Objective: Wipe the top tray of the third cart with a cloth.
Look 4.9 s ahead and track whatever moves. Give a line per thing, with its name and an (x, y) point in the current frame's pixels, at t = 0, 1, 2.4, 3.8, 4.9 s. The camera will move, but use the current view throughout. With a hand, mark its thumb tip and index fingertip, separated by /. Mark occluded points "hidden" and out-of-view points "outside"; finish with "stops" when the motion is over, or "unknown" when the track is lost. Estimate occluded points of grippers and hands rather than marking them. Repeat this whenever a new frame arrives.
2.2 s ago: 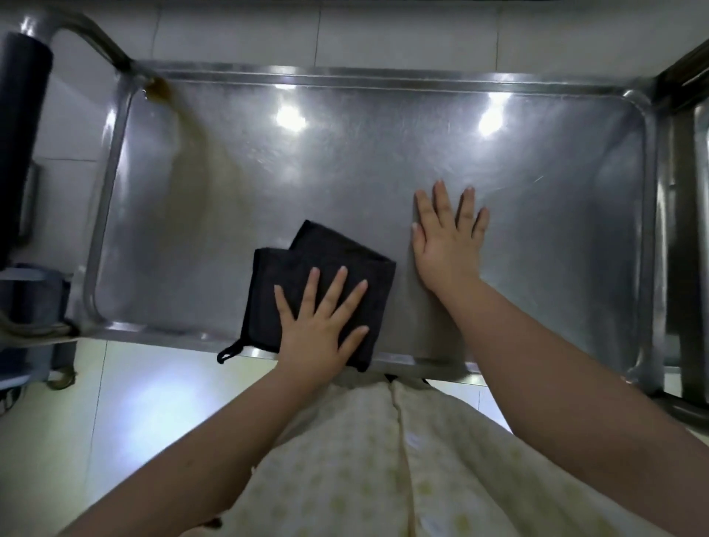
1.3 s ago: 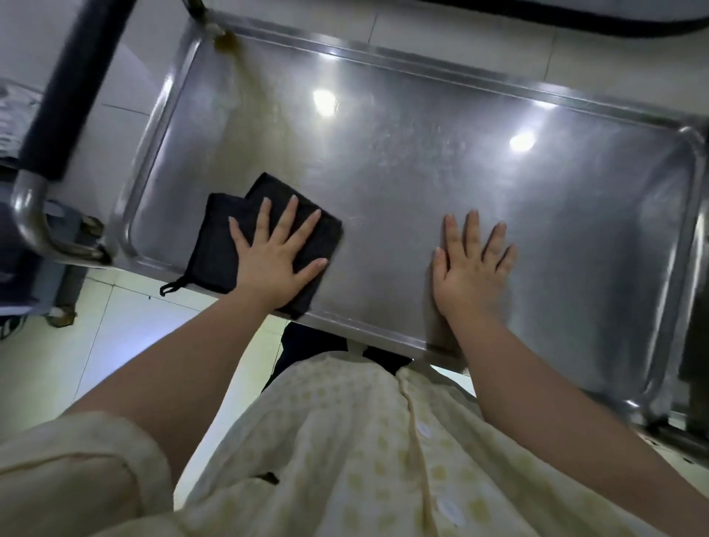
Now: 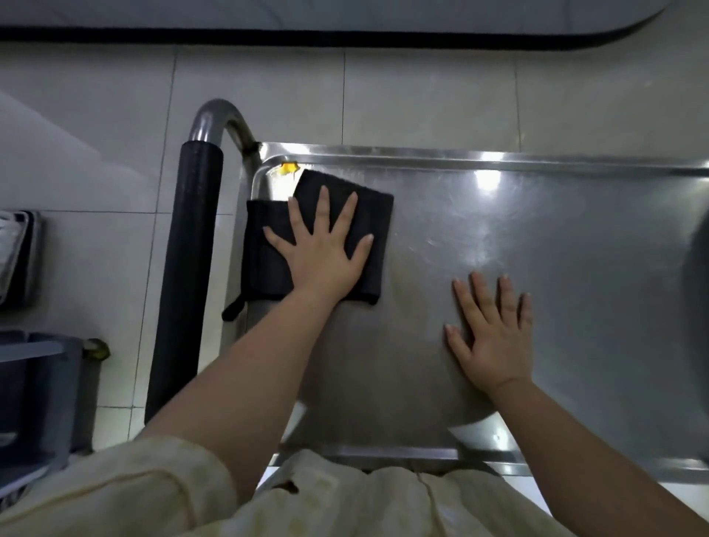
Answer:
black and yellow cleaning cloth: (316, 238) (291, 208) (376, 290) (467, 396) (535, 397)
left hand: (369, 234)/(349, 195) (338, 200)/(313, 163) (431, 292)/(416, 248) (519, 408)/(504, 357) (601, 410)/(570, 354)
right hand: (449, 324)/(461, 282) (429, 256)/(441, 220) (488, 317)/(496, 278) (570, 293)/(569, 254) (596, 292)/(610, 255)

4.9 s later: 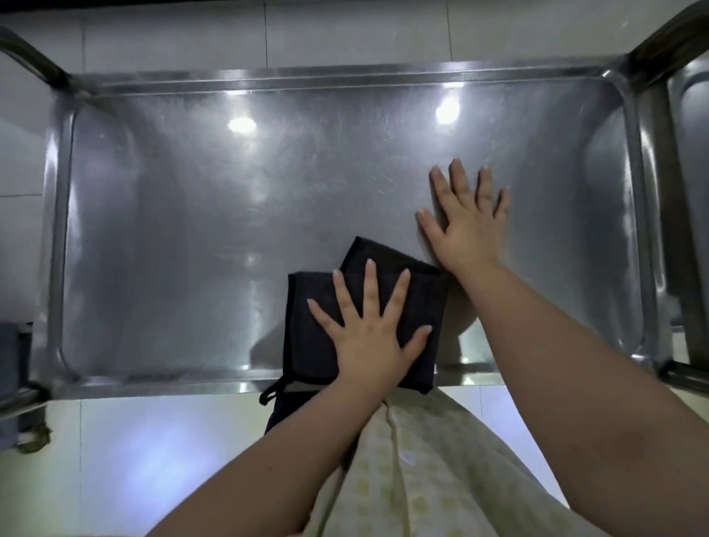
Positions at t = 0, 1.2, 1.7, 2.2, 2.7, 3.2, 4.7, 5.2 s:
black and yellow cleaning cloth: (363, 319) (265, 312) (113, 304) (313, 199) (141, 153) (333, 149) (263, 324) (302, 308)
left hand: (425, 325)/(397, 273) (334, 321)/(301, 264) (185, 303)/(154, 249) (373, 220)/(357, 160) (214, 149)/(181, 104) (387, 170)/(373, 114) (214, 276)/(215, 277) (291, 258)/(298, 227)
right hand: (423, 210)/(440, 170) (360, 300)/(364, 263) (354, 297)/(360, 259) (362, 293)/(378, 254) (355, 295)/(360, 260) (359, 291)/(362, 256) (310, 285)/(309, 283) (349, 269)/(371, 255)

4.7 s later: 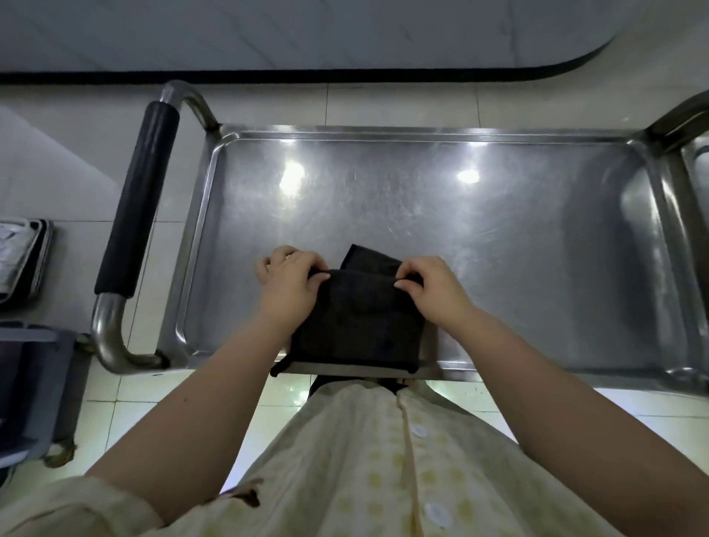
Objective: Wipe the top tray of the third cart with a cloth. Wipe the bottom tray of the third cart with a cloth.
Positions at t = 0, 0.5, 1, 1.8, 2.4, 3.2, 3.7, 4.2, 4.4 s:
black and yellow cleaning cloth: (357, 312) (387, 305) (380, 305) (506, 411) (437, 504) (430, 346) (437, 349) (433, 286) (439, 325)
left hand: (323, 269)/(323, 270) (384, 260)/(389, 237) (393, 265)/(405, 242) (422, 395)/(448, 390) (393, 480)/(392, 458) (410, 330)/(402, 306) (395, 304)/(393, 284) stops
right hand: (398, 283)/(398, 281) (429, 274)/(447, 265) (416, 278)/(418, 268) (571, 417)/(564, 391) (485, 503)/(477, 484) (459, 341)/(468, 318) (417, 343)/(417, 322) (410, 281)/(414, 262) (416, 319)/(415, 299)

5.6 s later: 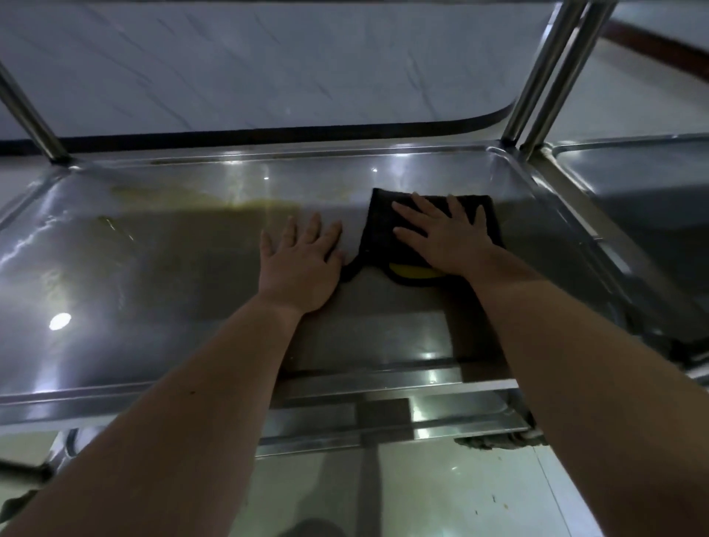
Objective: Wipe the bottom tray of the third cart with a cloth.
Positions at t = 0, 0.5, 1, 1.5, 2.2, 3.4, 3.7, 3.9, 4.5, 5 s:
black and yellow cleaning cloth: (430, 235) (400, 238) (495, 239) (553, 281) (544, 307) (304, 334) (310, 226) (310, 238) (296, 235) (278, 337)
left hand: (339, 246)/(337, 214) (330, 246)/(332, 213) (337, 246)/(337, 217) (341, 250)/(339, 221) (338, 253)/(338, 224) (184, 275)/(194, 243) stops
right hand: (400, 229)/(399, 199) (361, 236)/(362, 204) (455, 228)/(460, 200) (515, 273)/(516, 241) (505, 305)/(508, 263) (245, 340)/(247, 291) (268, 228)/(273, 196) (268, 241)/(273, 207) (249, 238)/(258, 204) (213, 349)/(216, 297)

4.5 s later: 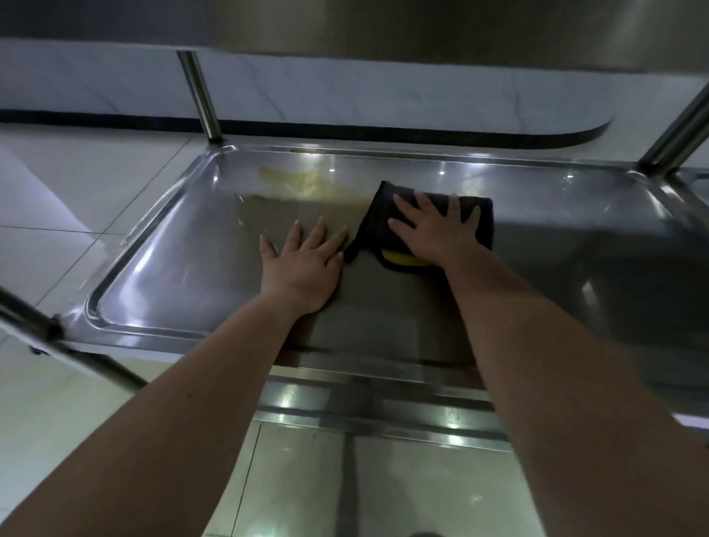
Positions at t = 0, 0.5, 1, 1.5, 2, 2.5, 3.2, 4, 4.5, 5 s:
black and yellow cleaning cloth: (428, 227) (421, 315) (425, 317) (351, 277) (300, 325) (320, 238) (298, 289) (238, 303) (233, 294) (247, 212)
left hand: (338, 248)/(345, 221) (337, 249)/(345, 222) (361, 243)/(367, 217) (417, 269)/(395, 227) (368, 331)/(364, 278) (373, 234)/(367, 201) (355, 288)/(357, 243) (290, 315)/(300, 262) (286, 295)/(283, 245) (293, 214)/(288, 179)
right hand: (390, 224)/(397, 195) (377, 315)/(377, 271) (464, 289)/(471, 256) (450, 295)/(458, 262) (435, 269)/(452, 240) (398, 256)/(408, 227) (395, 258)/(406, 227) (401, 255)/(407, 230) (321, 237)/(333, 212) (323, 234)/(333, 207)

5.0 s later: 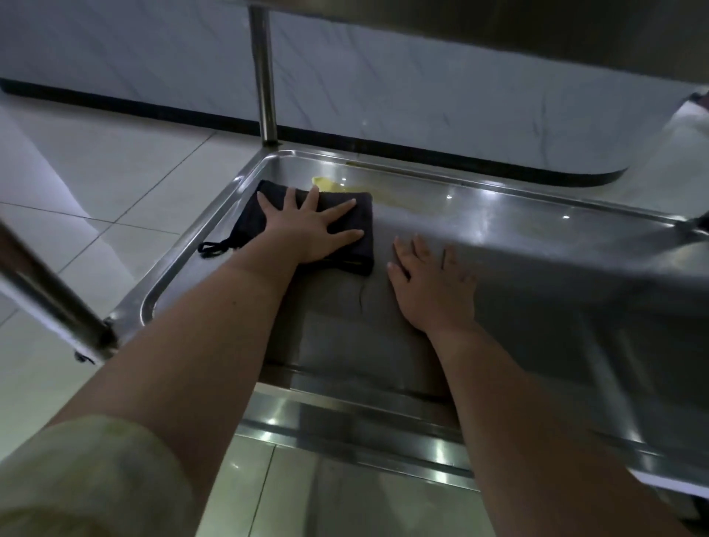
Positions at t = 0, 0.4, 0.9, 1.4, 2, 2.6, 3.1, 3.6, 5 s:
black and yellow cleaning cloth: (305, 227) (247, 342) (278, 223) (216, 347) (281, 243) (404, 308) (499, 378) (601, 410) (585, 483)
left hand: (358, 236)/(352, 198) (313, 363)/(318, 297) (330, 233)/(328, 195) (282, 366)/(287, 296) (337, 251)/(331, 209) (483, 329)/(468, 274) (487, 315)/(473, 283) (595, 359)/(564, 328) (517, 438)/(517, 405)
right hand: (392, 262)/(401, 233) (370, 277)/(372, 241) (369, 281)/(371, 245) (367, 288)/(370, 251) (376, 293)/(385, 252) (521, 310)/(513, 284) (523, 327)/(523, 314) (689, 376)/(687, 353) (570, 489)/(573, 453)

